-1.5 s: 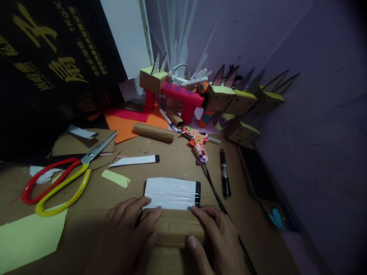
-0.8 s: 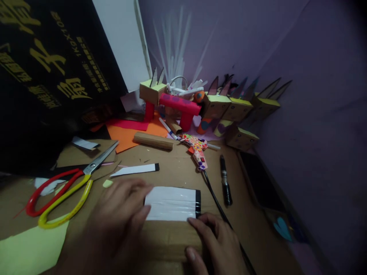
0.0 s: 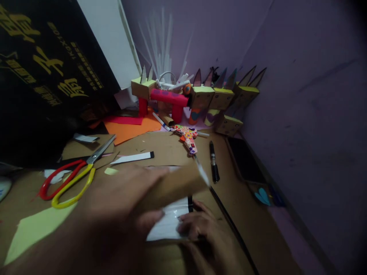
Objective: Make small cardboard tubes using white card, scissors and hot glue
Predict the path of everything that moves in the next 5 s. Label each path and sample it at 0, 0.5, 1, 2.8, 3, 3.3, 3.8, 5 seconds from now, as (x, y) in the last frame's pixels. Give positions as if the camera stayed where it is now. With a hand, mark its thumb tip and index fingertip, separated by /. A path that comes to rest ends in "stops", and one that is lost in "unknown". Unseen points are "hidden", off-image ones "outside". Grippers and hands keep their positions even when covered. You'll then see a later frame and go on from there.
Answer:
large white-faced cardboard sheet with black edge: (169, 218) (166, 204) (165, 202) (165, 198) (165, 197) (162, 198) (162, 193) (161, 198)
brown cardboard tube: (172, 189) (180, 228) (169, 226) hidden (117, 157) stops
left hand: (163, 205)/(166, 168) (164, 240)/(180, 225) (145, 230)/(149, 213) unknown
right hand: (193, 235)/(193, 245) (202, 250)/(199, 226) (190, 234)/(184, 217) (184, 218)/(187, 212) (185, 221)/(187, 215) (181, 231)/(184, 206) (184, 218)/(186, 202) (182, 226)/(189, 209)

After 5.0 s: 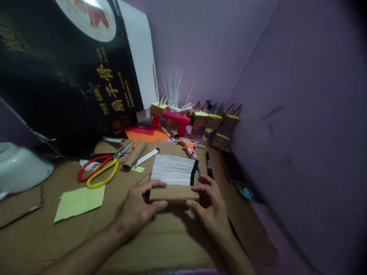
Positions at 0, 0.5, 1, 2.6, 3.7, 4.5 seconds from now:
large white-faced cardboard sheet with black edge: (174, 180) (178, 181) (188, 180) hidden (164, 230) (169, 227)
small rectangular cardboard piece: (108, 147) (108, 147) (108, 147) (117, 142) (165, 203) (171, 199)
left hand: (166, 200)/(166, 186) (170, 205)/(169, 189) (178, 206)/(177, 187) (126, 130)/(127, 131) (156, 187)/(156, 179) (161, 188)/(159, 182)
right hand: (188, 199)/(192, 190) (191, 199)/(185, 185) (193, 194)/(188, 181) unknown

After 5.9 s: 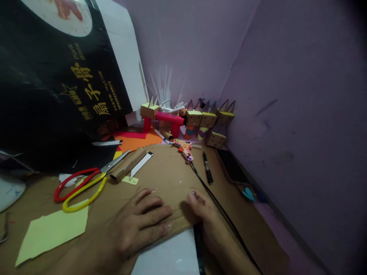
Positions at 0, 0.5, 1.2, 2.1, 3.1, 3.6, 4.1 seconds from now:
large white-faced cardboard sheet with black edge: (169, 248) (165, 240) (162, 246) (162, 251) (167, 248) (167, 248) (152, 266)
small rectangular cardboard piece: (169, 214) (175, 204) (170, 210) (166, 220) (167, 223) (168, 224) (164, 218)
left hand: (149, 235)/(178, 229) (158, 216)/(149, 177) (156, 200)/(159, 188) (159, 204)/(157, 201) (159, 206)/(159, 207) (159, 213)/(154, 217) (164, 203)/(165, 197)
right hand: (189, 193)/(180, 195) (191, 191)/(187, 186) (186, 204)/(186, 194) (184, 213)/(181, 201) (189, 207)/(177, 207) (189, 209)/(178, 210) (183, 211)/(176, 204)

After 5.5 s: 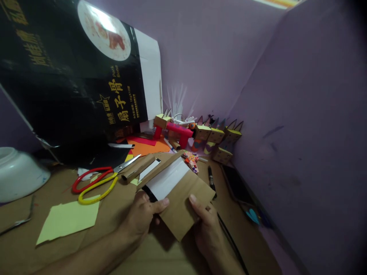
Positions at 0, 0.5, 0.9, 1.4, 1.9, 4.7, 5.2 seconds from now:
large white-faced cardboard sheet with black edge: (171, 185) (171, 183) (172, 183) (169, 180) (169, 181) (146, 163) (161, 178)
small rectangular cardboard piece: (186, 205) (182, 208) (180, 207) (179, 202) (179, 204) (196, 204) (188, 204)
left hand: (172, 200)/(168, 197) (169, 201)/(164, 196) (168, 200)/(165, 194) (163, 198)/(165, 195) unknown
right hand: (191, 197)/(186, 189) (218, 183)/(189, 185) (207, 184)/(190, 194) (216, 184)/(193, 194) (202, 189)/(190, 193) (206, 194)/(196, 187) (198, 191)/(193, 183)

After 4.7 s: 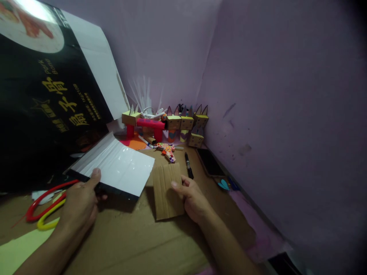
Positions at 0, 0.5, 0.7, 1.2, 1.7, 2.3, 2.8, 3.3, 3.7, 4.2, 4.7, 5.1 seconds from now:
large white-faced cardboard sheet with black edge: (115, 167) (133, 177) (136, 176) (142, 179) (145, 178) (132, 174) (134, 172) (133, 173) (135, 172) (136, 177) (142, 181) (151, 178)
small rectangular cardboard piece: (169, 191) (164, 194) (165, 193) (167, 192) (170, 191) (158, 184) (159, 184) (158, 185) (160, 186) (164, 192) (168, 198) (170, 197)
left hand: (103, 172)/(102, 179) (132, 185)/(129, 194) (135, 186)/(133, 187) (148, 190)/(146, 188) (158, 198)/(154, 192) (144, 195)/(141, 180) (147, 197)/(143, 180) (149, 198)/(143, 180) (151, 199)/(145, 178) (151, 204)/(143, 216) (152, 207)/(141, 221) (156, 209)/(154, 202)
right hand: (175, 179)/(169, 176) (170, 179)/(168, 173) (170, 180)/(170, 172) (174, 179)/(174, 173) (177, 178)/(178, 176) (169, 178)/(162, 187) (170, 178)/(162, 188) (171, 180)/(163, 189) (171, 182)/(166, 191) (177, 179)/(169, 181) (170, 191)/(168, 176) (173, 184)/(171, 177)

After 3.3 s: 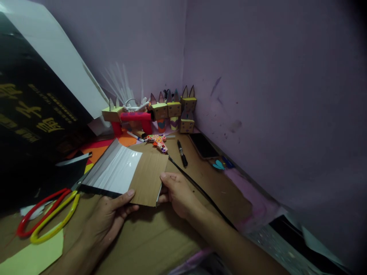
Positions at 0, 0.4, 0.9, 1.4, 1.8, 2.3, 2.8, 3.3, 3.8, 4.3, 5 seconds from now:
large white-faced cardboard sheet with black edge: (118, 172) (119, 171) (119, 176) (126, 179) (138, 173) (143, 173) (140, 178) (139, 179) (130, 179) (125, 175) (112, 171)
small rectangular cardboard piece: (148, 179) (149, 180) (153, 185) (157, 191) (160, 189) (162, 189) (159, 193) (160, 193) (156, 193) (152, 188) (144, 181)
left hand: (139, 194)/(133, 177) (141, 194)/(134, 174) (142, 199)/(134, 213) (143, 203)/(132, 219) (146, 204)/(146, 197) (127, 186)/(136, 192) (132, 187)/(134, 189) (135, 190)/(138, 192) (145, 195)/(144, 194) (141, 192)/(137, 192) (135, 188)/(128, 183)
right hand: (159, 172)/(153, 182) (159, 174)/(157, 183) (164, 170)/(157, 174) (156, 183)/(156, 168) (161, 176)/(161, 168) (162, 175)/(162, 170) (160, 175)/(161, 170) (161, 175)/(162, 169) (156, 174)/(154, 173) (156, 179)/(152, 175) (150, 198)/(140, 187)

